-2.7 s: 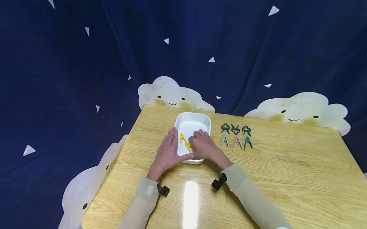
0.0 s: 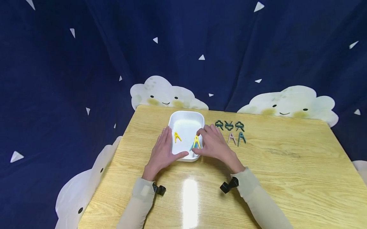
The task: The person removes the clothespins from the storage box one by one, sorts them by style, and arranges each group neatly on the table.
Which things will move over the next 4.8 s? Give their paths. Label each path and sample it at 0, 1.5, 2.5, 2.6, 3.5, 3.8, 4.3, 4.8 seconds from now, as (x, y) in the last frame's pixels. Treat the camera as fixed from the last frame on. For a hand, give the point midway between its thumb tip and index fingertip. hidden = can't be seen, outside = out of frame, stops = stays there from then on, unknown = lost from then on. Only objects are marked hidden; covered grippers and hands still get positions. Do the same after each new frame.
yellow clothespin: (197, 142) (220, 151) stops
right hand: (197, 143) (219, 151) (219, 153) (219, 153) (214, 146) (205, 141) (189, 139) (183, 138)

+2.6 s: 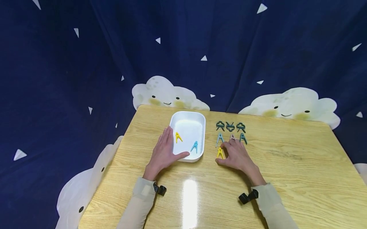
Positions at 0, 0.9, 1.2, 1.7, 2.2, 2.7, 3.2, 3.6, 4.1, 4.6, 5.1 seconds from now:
right hand: (220, 154) (215, 147) (206, 141) (191, 139) (185, 138) (179, 137) (178, 141) (181, 142) (180, 141) (183, 143) (182, 139)

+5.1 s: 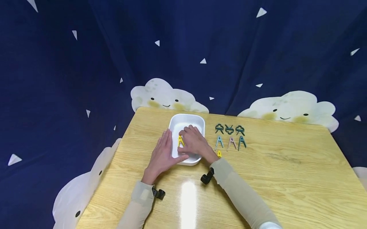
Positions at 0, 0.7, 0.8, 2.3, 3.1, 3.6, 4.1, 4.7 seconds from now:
yellow clothespin: (181, 141) (187, 139) (189, 139) (229, 152) (233, 155) stops
right hand: (181, 142) (188, 140) (190, 140) (229, 152) (233, 156) (229, 155) (211, 147) (196, 151)

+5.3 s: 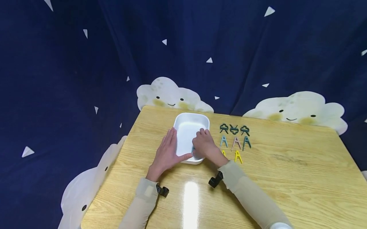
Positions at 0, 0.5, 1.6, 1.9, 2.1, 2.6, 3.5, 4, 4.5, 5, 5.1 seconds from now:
light blue clothespin: (195, 149) (185, 143) (186, 144) (185, 143) (186, 143) (186, 143) (185, 143) (187, 142) (195, 140) (213, 139) (218, 140)
right hand: (198, 149) (186, 145) (187, 146) (187, 146) (187, 146) (187, 146) (185, 144) (187, 144) (196, 141) (213, 140) (218, 141)

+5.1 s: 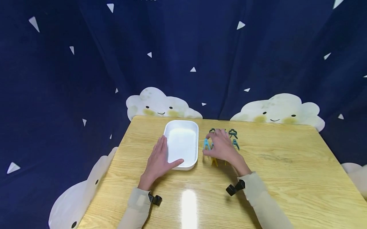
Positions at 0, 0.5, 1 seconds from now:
light blue clothespin: (206, 144) (228, 151) (239, 157)
right hand: (207, 145) (228, 151) (239, 158)

